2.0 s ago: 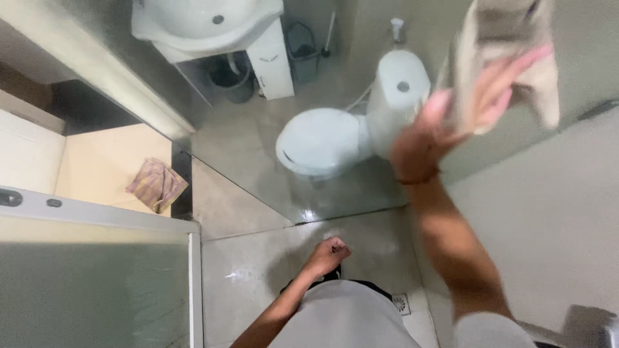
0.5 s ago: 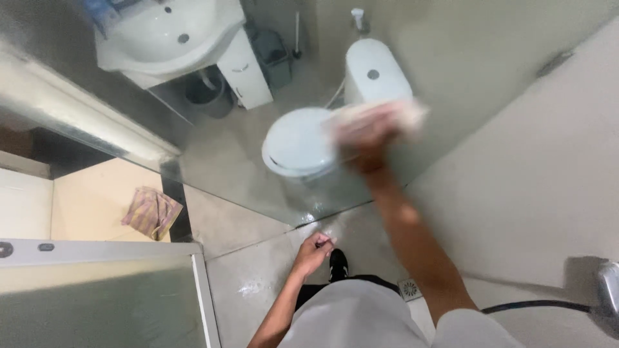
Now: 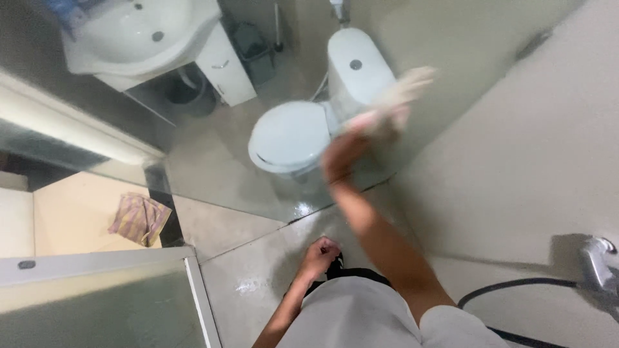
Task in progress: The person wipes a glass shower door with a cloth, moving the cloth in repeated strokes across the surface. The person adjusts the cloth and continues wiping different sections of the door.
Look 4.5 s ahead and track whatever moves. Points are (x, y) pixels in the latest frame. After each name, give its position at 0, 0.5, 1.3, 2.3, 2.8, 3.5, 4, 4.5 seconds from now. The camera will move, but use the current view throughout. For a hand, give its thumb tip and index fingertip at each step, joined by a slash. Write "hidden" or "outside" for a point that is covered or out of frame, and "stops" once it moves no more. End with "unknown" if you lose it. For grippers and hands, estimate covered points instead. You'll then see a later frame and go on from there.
beige cleaning cloth: (395, 104) (370, 111) (288, 177) (301, 147) (356, 155) (356, 151) (259, 263) (282, 252)
left hand: (338, 250)/(338, 250) (350, 250)/(349, 250) (340, 255)/(338, 256) (327, 256)/(325, 257) (324, 256)/(322, 255) (309, 251)/(308, 248) (259, 248)/(265, 246) (256, 252)/(270, 244)
right hand: (351, 126)/(374, 116) (352, 124)/(359, 111) (274, 204)/(263, 183) (286, 162)/(288, 143) (327, 167)/(341, 152) (327, 166)/(335, 157) (266, 218)/(248, 232) (295, 215)/(276, 220)

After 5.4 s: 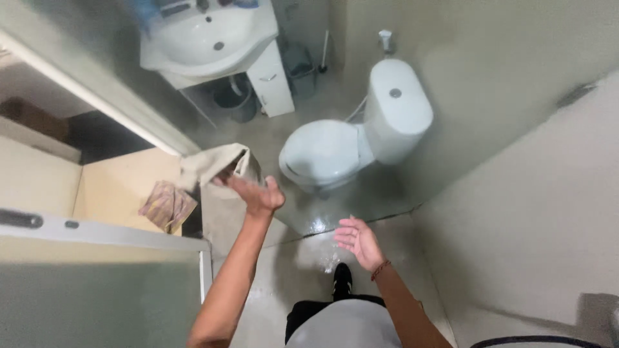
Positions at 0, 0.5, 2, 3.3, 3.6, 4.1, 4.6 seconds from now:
beige cleaning cloth: (221, 168) (366, 167) (351, 167) (332, 178) (282, 181) (381, 154) (438, 156)
left hand: (271, 179)/(254, 172) (396, 161)/(398, 154) (351, 161)/(380, 168) (349, 181)/(360, 176) (293, 189)/(300, 186) (390, 160)/(392, 158) (442, 165)/(454, 159)
right hand: (352, 215)/(341, 221) (357, 217)/(348, 224) (353, 232)/(348, 239) (341, 253)/(337, 260) (337, 253)/(333, 261) (352, 256)/(349, 260) (382, 265)/(373, 269)

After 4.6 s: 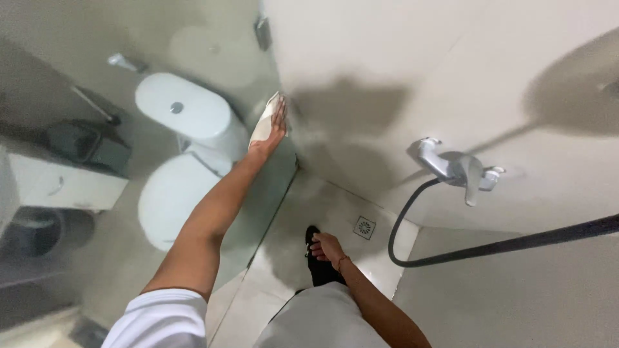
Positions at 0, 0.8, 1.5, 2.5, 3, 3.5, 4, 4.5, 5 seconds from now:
beige cleaning cloth: (268, 118) (213, 279) (261, 161) (279, 153) (224, 271) (269, 176) (262, 169) (186, 256) (201, 163)
left hand: (277, 122)/(282, 109) (243, 298)/(233, 260) (271, 174)/(270, 159) (272, 161)/(283, 150) (231, 277)/(233, 264) (254, 182)/(278, 167) (263, 182)/(267, 172) (194, 259)/(200, 244) (221, 157)/(221, 146)
right hand: (315, 233)/(313, 240) (321, 245)/(320, 251) (307, 232)/(307, 239) (304, 225)/(303, 231) (292, 241)/(294, 247) (306, 238)/(307, 244) (311, 227)/(312, 234) (298, 237)/(302, 240) (305, 224)/(308, 230)

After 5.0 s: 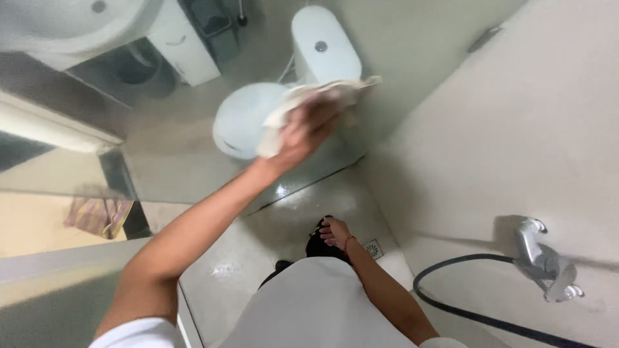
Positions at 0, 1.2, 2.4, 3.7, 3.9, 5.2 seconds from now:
beige cleaning cloth: (311, 109) (349, 95) (342, 61) (308, 64) (187, 93) outside
left hand: (329, 116)/(338, 108) (350, 111)/(351, 97) (362, 79)/(372, 56) (313, 89)/(325, 66) (224, 111)/(217, 94) (485, 9)/outside
right hand: (325, 218)/(322, 224) (325, 216)/(323, 220) (318, 216)/(318, 221) (327, 211)/(324, 218) (326, 216)/(326, 222) (344, 204)/(338, 211)

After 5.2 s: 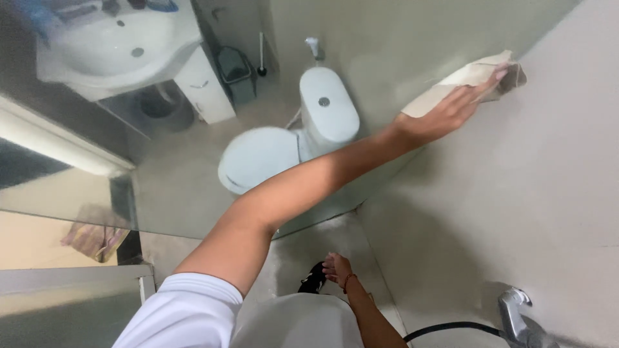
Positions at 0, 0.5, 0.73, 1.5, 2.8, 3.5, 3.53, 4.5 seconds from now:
beige cleaning cloth: (464, 83) (406, 79) (295, 77) (240, 84) (309, 135) (204, 150) (216, 148) (423, 125)
left hand: (465, 94)/(477, 79) (406, 110)/(424, 91) (287, 101)/(316, 83) (273, 105)/(281, 94) (308, 143)/(327, 134) (240, 165)/(229, 158) (249, 161)/(237, 159) (416, 130)/(436, 120)
right hand: (331, 253)/(325, 260) (325, 250)/(319, 256) (318, 256)/(314, 262) (315, 260)/(313, 267) (308, 261)/(306, 265) (306, 264)/(305, 270) (306, 264)/(305, 270) (332, 253)/(326, 258)

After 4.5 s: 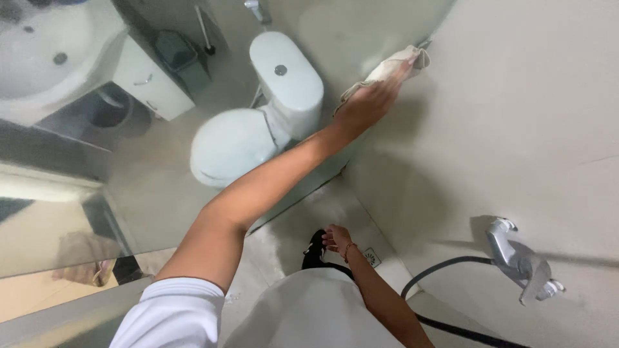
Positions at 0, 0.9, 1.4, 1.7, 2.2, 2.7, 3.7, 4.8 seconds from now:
beige cleaning cloth: (385, 75) (315, 106) (170, 182) (142, 201) (228, 171) (343, 114) (303, 136) (251, 176)
left hand: (379, 82)/(397, 66) (328, 117)/(341, 97) (189, 194)/(196, 180) (187, 201)/(175, 193) (258, 177)/(252, 174) (353, 122)/(362, 106) (306, 151)/(315, 136) (257, 185)/(266, 175)
right hand: (330, 226)/(325, 232) (317, 228)/(316, 234) (312, 240)/(312, 246) (312, 244)/(313, 249) (315, 240)/(316, 246) (322, 233)/(321, 239) (319, 232)/(317, 237) (317, 237)/(319, 241)

